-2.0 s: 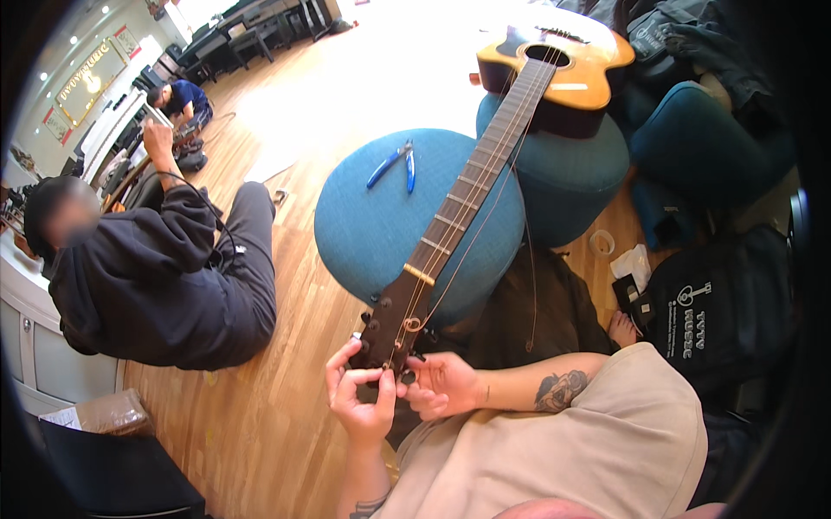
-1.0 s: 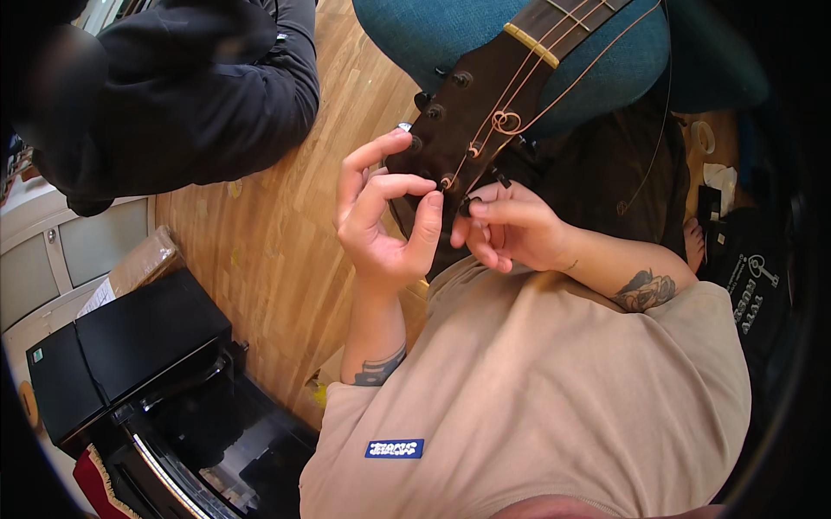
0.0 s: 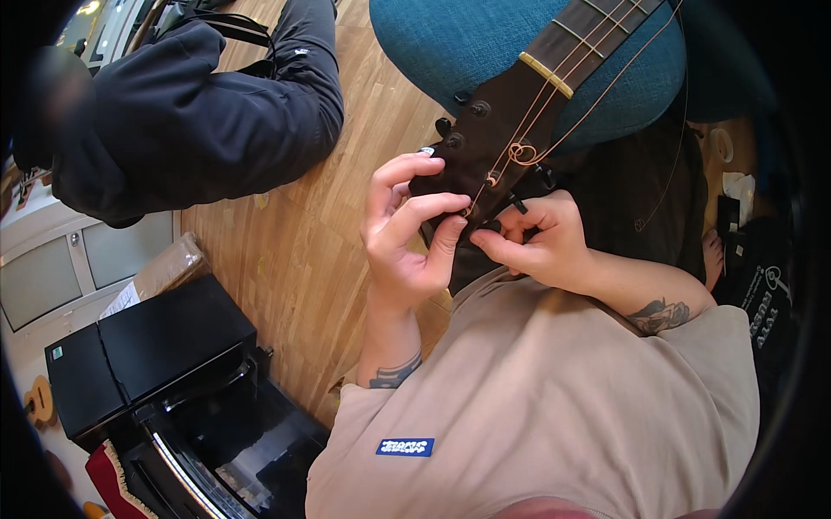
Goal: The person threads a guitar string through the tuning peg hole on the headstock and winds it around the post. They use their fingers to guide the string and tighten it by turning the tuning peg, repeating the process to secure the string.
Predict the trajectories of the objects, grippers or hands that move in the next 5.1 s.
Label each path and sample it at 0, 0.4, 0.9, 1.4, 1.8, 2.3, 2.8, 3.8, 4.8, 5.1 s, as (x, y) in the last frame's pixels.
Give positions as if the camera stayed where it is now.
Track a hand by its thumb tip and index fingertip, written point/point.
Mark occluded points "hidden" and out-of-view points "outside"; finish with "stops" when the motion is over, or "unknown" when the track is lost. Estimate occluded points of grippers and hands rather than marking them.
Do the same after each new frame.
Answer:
acoustic guitar: (513, 110) (522, 106) (521, 109) (510, 104) (503, 96) (503, 100) (506, 101) (504, 103) stops
bronze guitar string: (512, 140) (521, 136) (520, 140) (508, 136) (502, 127) (500, 124) (503, 129) (502, 132) (502, 130) (502, 137)
left hand: (467, 213)/(463, 200) (469, 218)/(471, 198) (474, 216)/(471, 198) (467, 206)/(458, 197) (458, 197)/(450, 190) (458, 196)/(449, 189) (463, 208)/(457, 190) (468, 209)/(454, 192) (468, 215)/(455, 189) (461, 213)/(456, 191)
right hand: (480, 240)/(513, 250) (511, 201)/(489, 254) (488, 227)/(495, 237) (482, 248)/(483, 254) (490, 234)/(483, 218) (479, 220)/(487, 227) (487, 213)/(498, 230) (481, 242)/(498, 246) (479, 214)/(490, 218) (484, 221)/(492, 232)

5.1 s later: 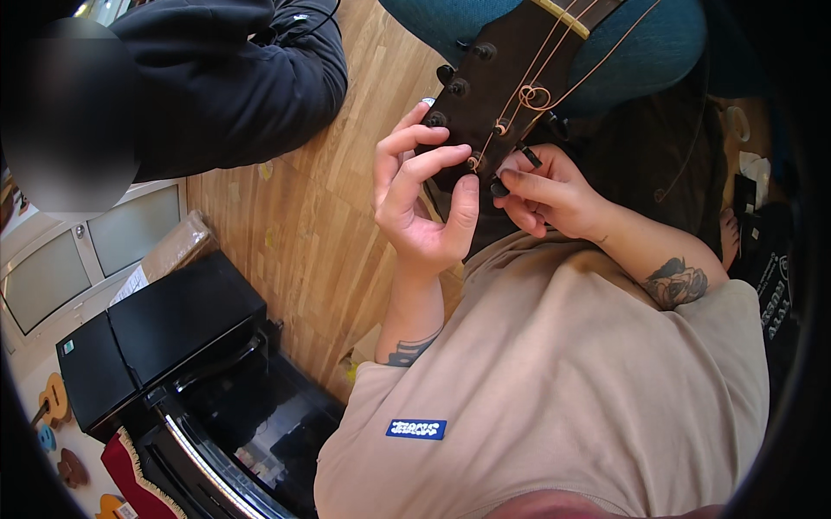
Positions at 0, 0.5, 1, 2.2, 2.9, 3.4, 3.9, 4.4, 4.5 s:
acoustic guitar: (519, 62) (513, 64) (527, 47) (550, 30) (512, 51) (513, 53) (505, 66) stops
black tuning peg: (500, 188) (494, 190) (497, 182) (501, 172) (497, 171) (495, 174) (500, 182) (498, 184) (493, 186)
bronze guitar string: (514, 93) (512, 95) (516, 85) (520, 86) (510, 75) (507, 80) (505, 86) (510, 91) (510, 91)
left hand: (472, 175)/(467, 151) (478, 173)/(467, 157) (477, 168)/(468, 154) (479, 160)/(470, 150) (471, 152)/(462, 152) (473, 153)/(461, 154) (473, 167)/(452, 153) (433, 129)/(428, 117) (434, 133)/(427, 118)
right hand: (497, 184)/(506, 196) (501, 183)/(509, 216) (501, 167)/(510, 202) (502, 187)/(508, 205) (489, 183)/(512, 194) (492, 179)/(498, 198) (510, 152)/(497, 213) (499, 170)/(507, 206) (491, 173)/(505, 198)

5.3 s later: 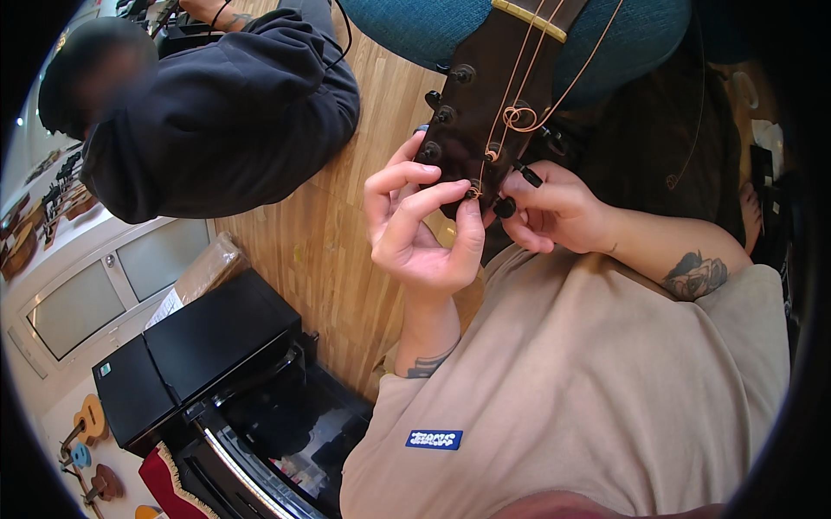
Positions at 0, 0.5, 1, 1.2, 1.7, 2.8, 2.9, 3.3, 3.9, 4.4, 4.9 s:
bronze guitar string: (501, 104) (502, 104) (494, 91) (493, 88) (495, 95) (500, 94) (502, 95) (504, 96) (506, 95) (499, 102) (500, 102)
left hand: (468, 197)/(466, 187) (471, 193)/(460, 181) (473, 185)/(468, 171) (475, 182)/(466, 172) (479, 183)/(465, 178) (478, 187)/(468, 182) (479, 186)/(469, 177) (481, 185)/(471, 172) (478, 189)/(471, 169) (480, 186)/(475, 175) (483, 189)/(471, 177)
right hand: (506, 178)/(497, 226) (504, 188)/(507, 225) (491, 210)/(518, 200) (496, 209)/(512, 196) (494, 211)/(513, 204) (507, 207)/(511, 197) (505, 202)/(506, 204) (502, 211)/(517, 206) (513, 214)/(508, 193) (503, 214)/(512, 204) (506, 197)/(519, 225)

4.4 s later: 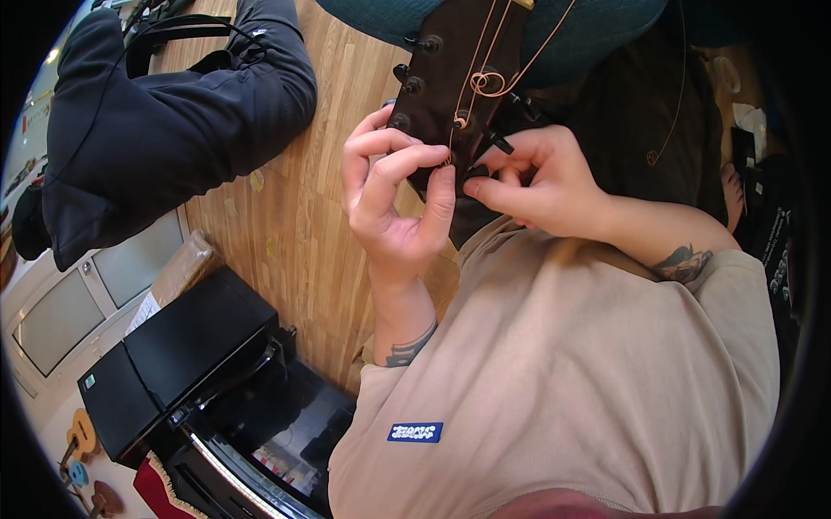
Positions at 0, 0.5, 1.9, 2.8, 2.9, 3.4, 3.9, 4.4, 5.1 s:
left hand: (449, 163)/(443, 150) (453, 165)/(439, 153) (452, 163)/(437, 151) (455, 163)/(421, 141) (450, 165)/(397, 138) (471, 168)/(380, 105) (468, 174)/(389, 102) (466, 176)/(393, 104) (467, 178)/(401, 108)
right hand: (475, 192)/(484, 181) (477, 173)/(492, 203) (487, 172)/(500, 198) (485, 187)/(481, 195) (488, 170)/(480, 209) (474, 161)/(492, 187) (481, 180)/(479, 194) (479, 168)/(486, 175) (487, 167)/(491, 203)

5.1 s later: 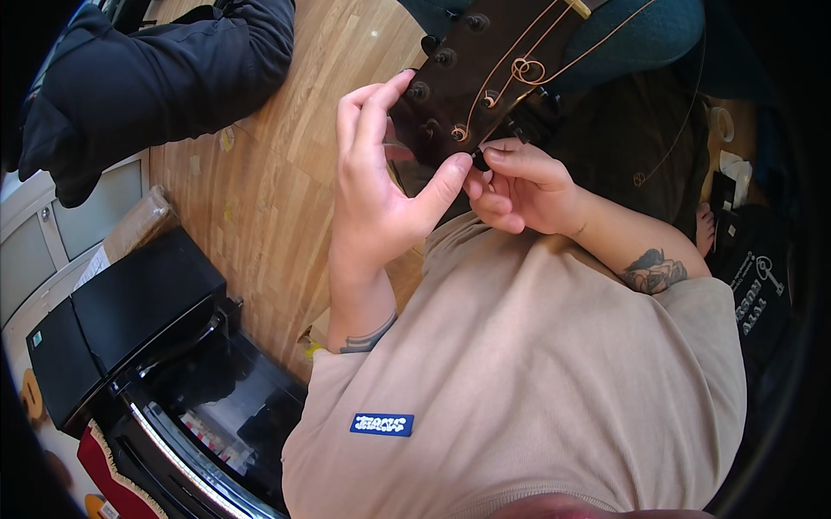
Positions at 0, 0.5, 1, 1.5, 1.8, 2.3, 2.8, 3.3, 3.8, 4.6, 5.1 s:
acoustic guitar: (496, 45) (491, 42) (489, 38) (486, 37) (485, 38) (492, 43) (492, 47) (490, 45) (490, 44) (531, 21) outside
bronze guitar string: (500, 61) (500, 61) (491, 53) (484, 54) (484, 55) (488, 60) (493, 67) (488, 62) (486, 63) (494, 69) (496, 59)
left hand: (462, 160)/(410, 77) (458, 160)/(407, 75) (456, 145)/(440, 122) (450, 137)/(432, 123) (454, 137)/(438, 124) (453, 158)/(439, 129) (459, 166)/(444, 133) (454, 159)/(439, 131) (454, 157)/(439, 132) (455, 157)/(440, 135) (458, 155)/(441, 138)
right hand: (485, 152)/(480, 190) (477, 163)/(481, 152) (481, 155)/(469, 184) (477, 154)/(463, 189) (474, 163)/(475, 183) (488, 134)/(477, 193) (471, 157)/(488, 181) (485, 145)/(476, 186) (485, 145)/(489, 177) (486, 136)/(489, 177) (477, 145)/(481, 180)

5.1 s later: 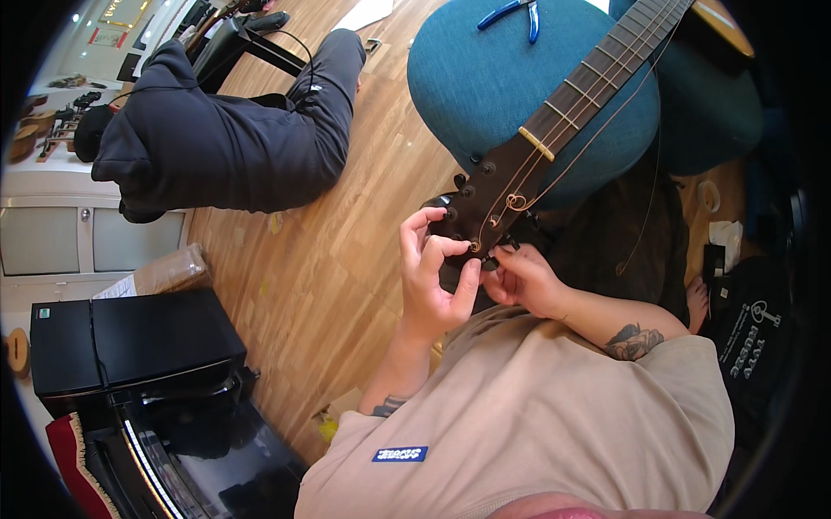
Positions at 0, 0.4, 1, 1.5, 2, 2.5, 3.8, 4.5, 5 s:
acoustic guitar: (552, 127) (569, 109) (584, 95) (585, 91) (578, 107) (512, 166) stops
left hand: (477, 261)/(465, 248) (476, 262)/(465, 248) (479, 260)/(466, 249) (480, 261)/(468, 250) (475, 260)/(464, 251) (472, 259)/(463, 251) (473, 261)/(464, 252) (484, 239)/(477, 231) (478, 240)/(475, 236)
right hand: (491, 254)/(493, 282) (484, 271)/(495, 273) (489, 267)/(495, 257) (495, 262)/(490, 266) (496, 254)/(486, 275) (490, 268)/(490, 257) (486, 267)/(494, 271) (483, 265)/(493, 273) (497, 247)/(490, 281)

